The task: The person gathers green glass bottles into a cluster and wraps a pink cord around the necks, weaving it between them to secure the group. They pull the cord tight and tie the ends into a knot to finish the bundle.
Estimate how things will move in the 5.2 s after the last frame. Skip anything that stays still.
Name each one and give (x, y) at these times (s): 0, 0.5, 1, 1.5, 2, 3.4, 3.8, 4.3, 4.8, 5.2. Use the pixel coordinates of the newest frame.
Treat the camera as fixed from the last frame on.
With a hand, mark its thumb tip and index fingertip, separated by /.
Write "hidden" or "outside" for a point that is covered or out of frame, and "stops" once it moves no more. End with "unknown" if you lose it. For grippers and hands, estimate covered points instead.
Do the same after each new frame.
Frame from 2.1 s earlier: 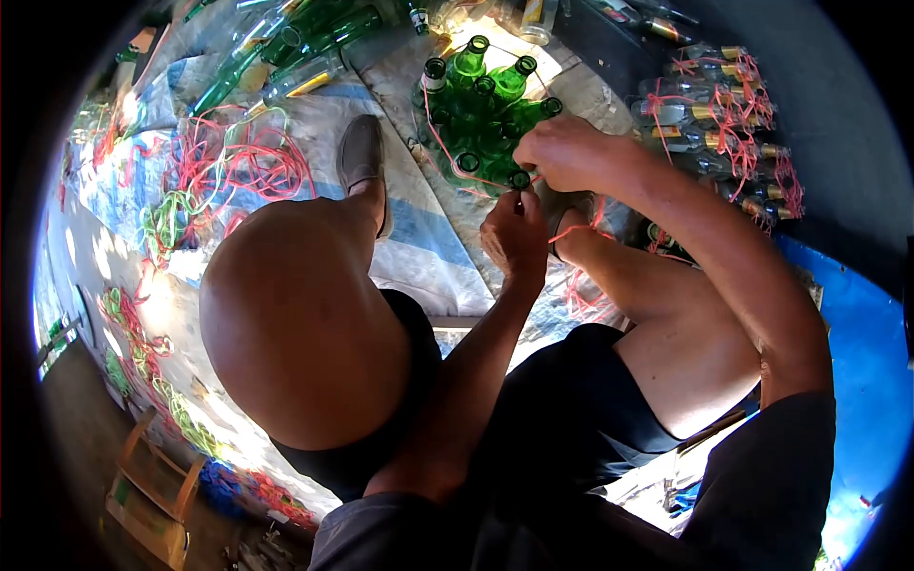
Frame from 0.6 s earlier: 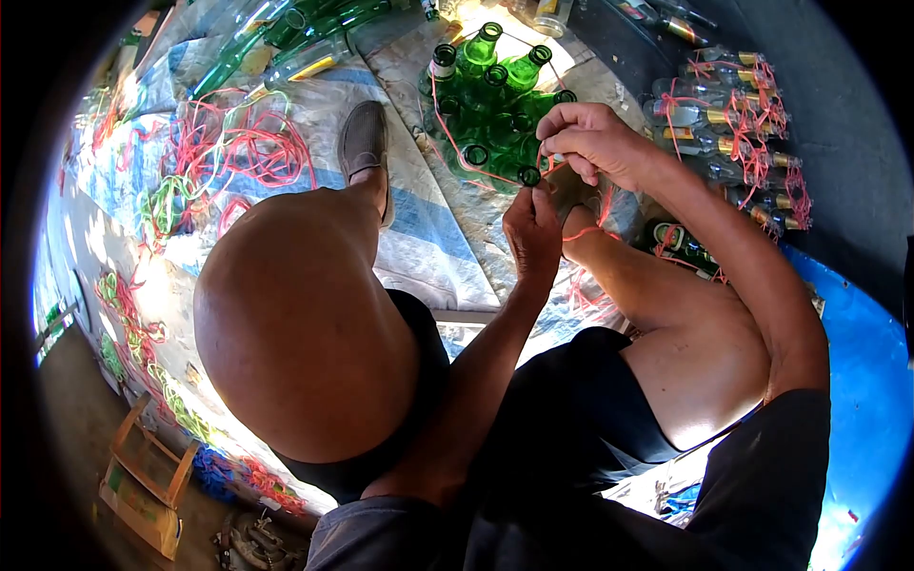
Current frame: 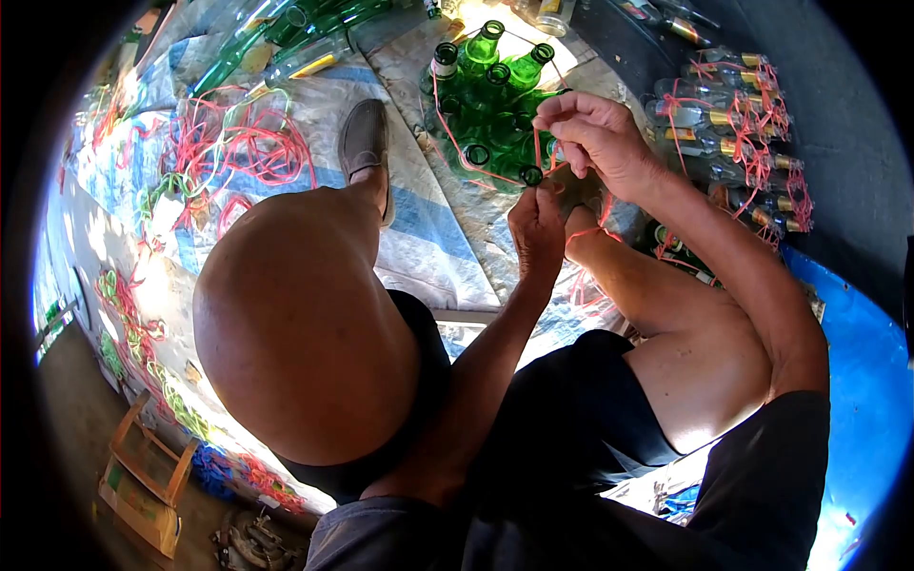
left hand: (544, 183)/(561, 188) (546, 182)/(563, 187) (545, 181)/(562, 189) (544, 179)/(563, 189) (542, 181)/(562, 193) (540, 201)/(552, 204) (539, 206)/(545, 206) (547, 204)/(543, 216) (542, 175)/(536, 191) (522, 159)/(520, 171)
right hand: (558, 124)/(543, 115) (560, 129)/(530, 108) (542, 122)/(512, 105) (542, 130)/(501, 118) (528, 139)/(502, 115) (562, 161)/(516, 115) stops

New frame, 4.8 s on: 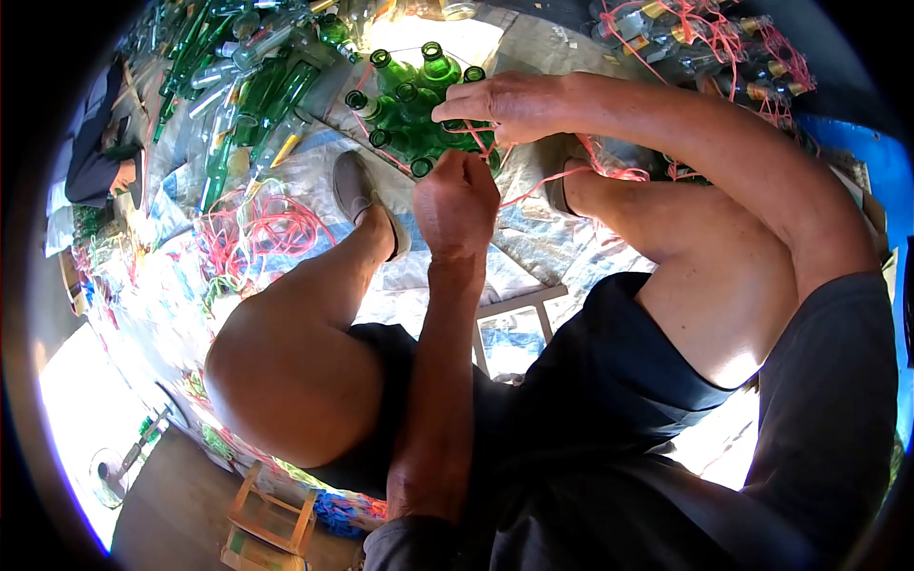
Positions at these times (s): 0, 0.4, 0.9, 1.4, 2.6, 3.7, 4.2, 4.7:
pink cord: (480, 143) (480, 142) (476, 143) (475, 144) (447, 176) (450, 171) (449, 165) (453, 151)
left hand: (472, 157)/(474, 173) (452, 151)/(457, 162) (450, 167)/(456, 179) (450, 168)/(461, 174) (443, 175)/(447, 179) (436, 168)/(451, 174) (440, 166)/(450, 163) (444, 166)/(448, 156)
right hand: (503, 134)/(438, 118) (499, 134)/(437, 118) (490, 148)/(438, 122) (487, 148)/(437, 123) (466, 149)/(445, 162) (456, 140)/(451, 143) (464, 122)/(459, 117) (449, 100)/(453, 94)

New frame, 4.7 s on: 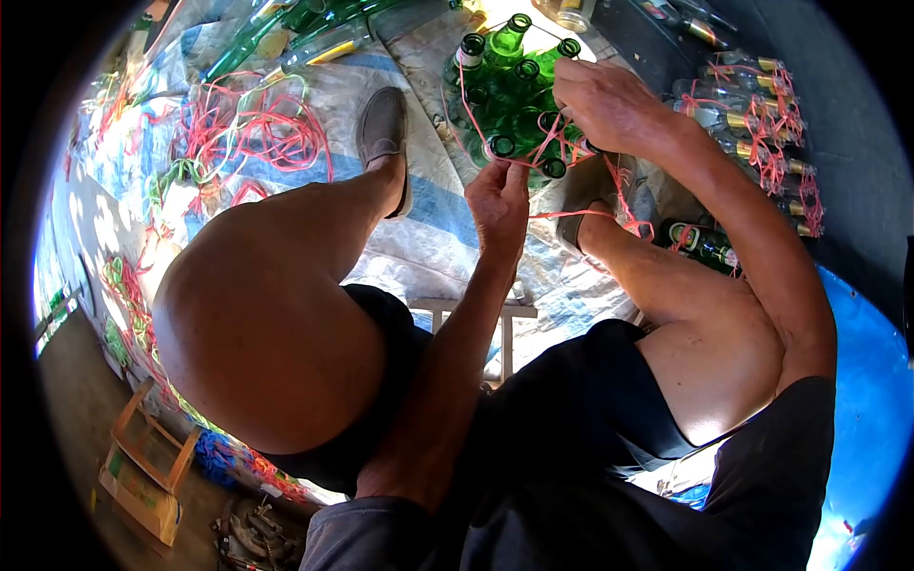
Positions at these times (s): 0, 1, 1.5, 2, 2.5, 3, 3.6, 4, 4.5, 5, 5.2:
pink cord: (543, 150) (532, 152) (516, 159) (521, 170) (527, 160) (523, 158) (507, 155) (479, 135) stops
left hand: (523, 158)/(530, 150) (502, 163)/(510, 168) (501, 166)/(496, 170) (505, 166)/(499, 166) (518, 134)/(510, 131) (494, 128)/(488, 124) (476, 146)/(471, 142) (470, 142)/(466, 140) (481, 135)/(470, 132) (485, 126)/(475, 132) (487, 123)/(479, 127)
right hand: (571, 104)/(578, 102) (561, 104)/(561, 102) (538, 168)/(555, 135) (541, 168)/(549, 127) (549, 159)/(554, 132) (547, 161)/(550, 118) (536, 159)/(550, 106) (514, 134)/(492, 124) (511, 147)/(479, 133) (518, 140)/(499, 129) (515, 130)/(501, 123)

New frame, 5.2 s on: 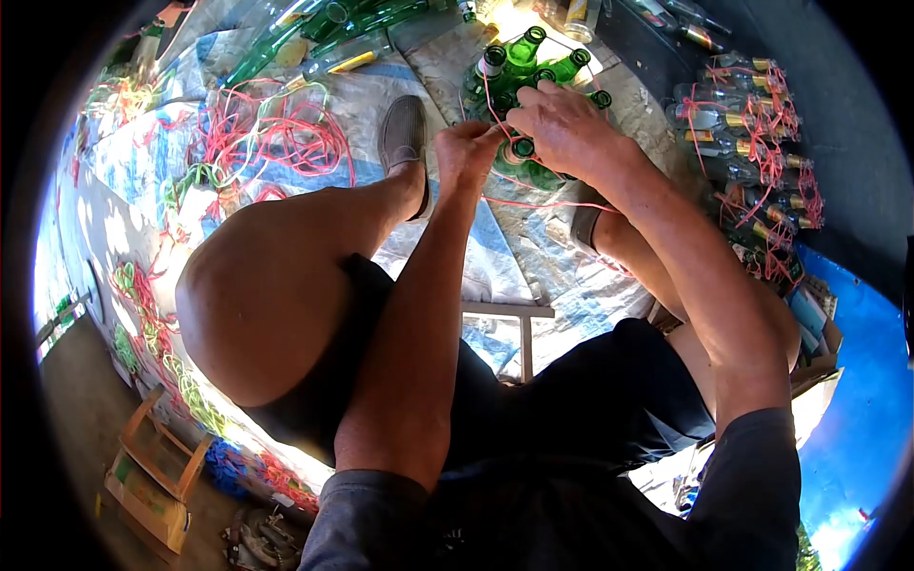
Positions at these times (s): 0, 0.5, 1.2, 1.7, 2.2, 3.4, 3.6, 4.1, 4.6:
cluster of green glass bottles: (531, 97) (531, 97) (531, 97) (531, 97) (531, 97) (543, 104) (542, 104) (547, 104) (547, 114)
pink cord: (507, 136) (527, 134) (539, 135) (544, 137) (544, 138) (542, 137) (543, 136) (547, 141) (585, 156)
left hand: (509, 127)/(501, 132) (516, 126)/(514, 132) (516, 127)/(517, 141) (518, 126)/(519, 143) (517, 126)/(521, 136) (494, 116)/(504, 91) (489, 112)/(501, 88) (494, 121)/(504, 101) (539, 170)/(545, 159)
right hand: (537, 133)/(524, 126) (553, 128)/(553, 127) (573, 129)/(587, 131) (595, 125)/(593, 120) (587, 120)/(578, 114) (553, 176)/(573, 157) (555, 177)/(573, 159) (579, 175)/(589, 155) (625, 157)/(619, 135)

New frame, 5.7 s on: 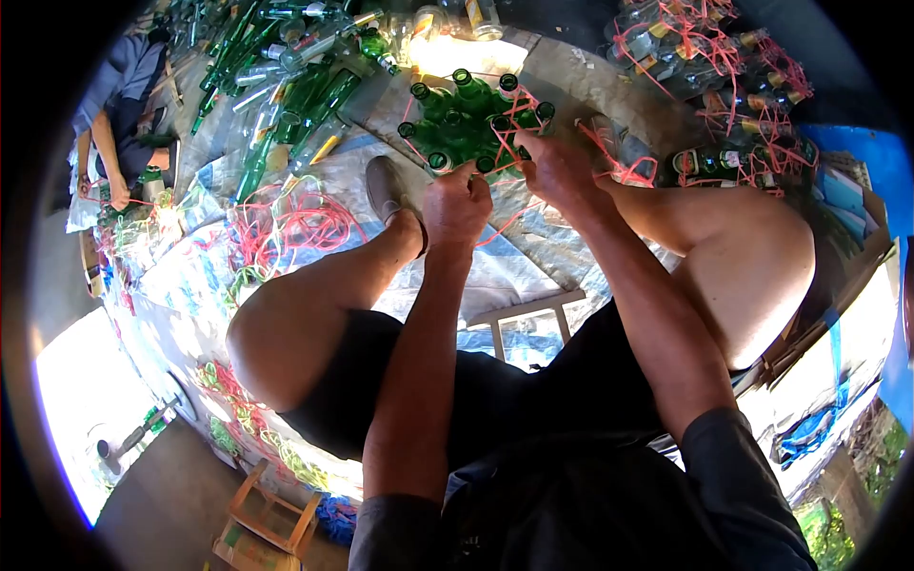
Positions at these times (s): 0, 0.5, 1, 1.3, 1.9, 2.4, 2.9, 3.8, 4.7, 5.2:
pink cord: (506, 146) (518, 131) (510, 137) (509, 138) (511, 134) (511, 133) (510, 134) (505, 142) stops
left hand: (475, 174)/(479, 166) (508, 180)/(508, 171) (491, 179)/(493, 180) (490, 176)/(494, 174) (499, 169)/(494, 172) (495, 138)/(495, 137) (484, 150)/(477, 154) (478, 181)/(479, 179) (481, 173)/(485, 182) (481, 175)/(487, 186)
right hand: (521, 160)/(519, 144) (548, 149)/(534, 127) (528, 156)/(523, 135) (519, 156)/(514, 139) (527, 155)/(517, 142) (523, 155)/(515, 143) (513, 157)/(513, 136) (516, 151)/(522, 143) (514, 147)/(519, 137) (513, 149)/(517, 137)

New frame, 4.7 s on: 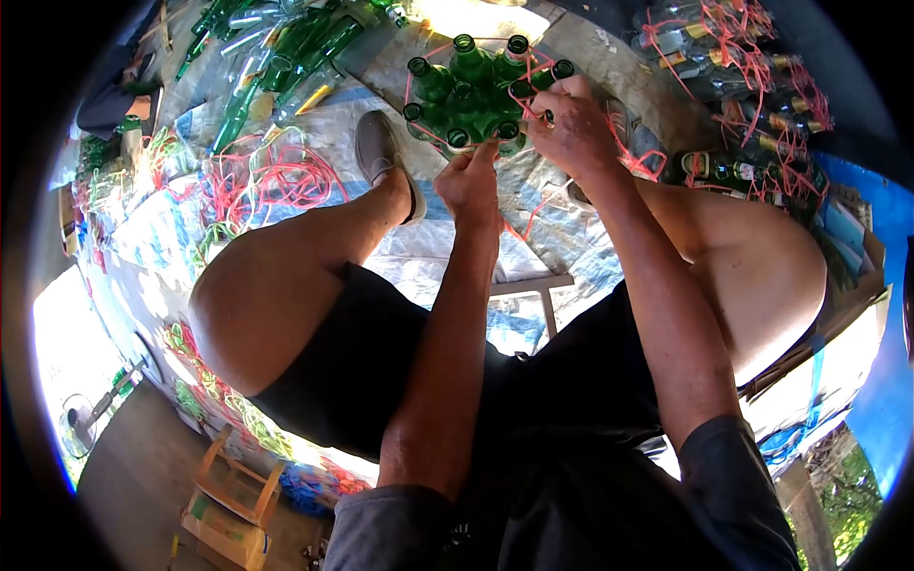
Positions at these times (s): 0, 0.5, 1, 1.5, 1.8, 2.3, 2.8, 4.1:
pink cord: (524, 111) (520, 112) (489, 144) (479, 146) stops
right hand: (533, 119)/(540, 109) (530, 121)/(537, 109) (506, 109)/(507, 102) (492, 126)/(501, 123) (491, 127)/(496, 127) (495, 131)/(499, 134) (495, 127)/(485, 138) (502, 124)/(492, 125)

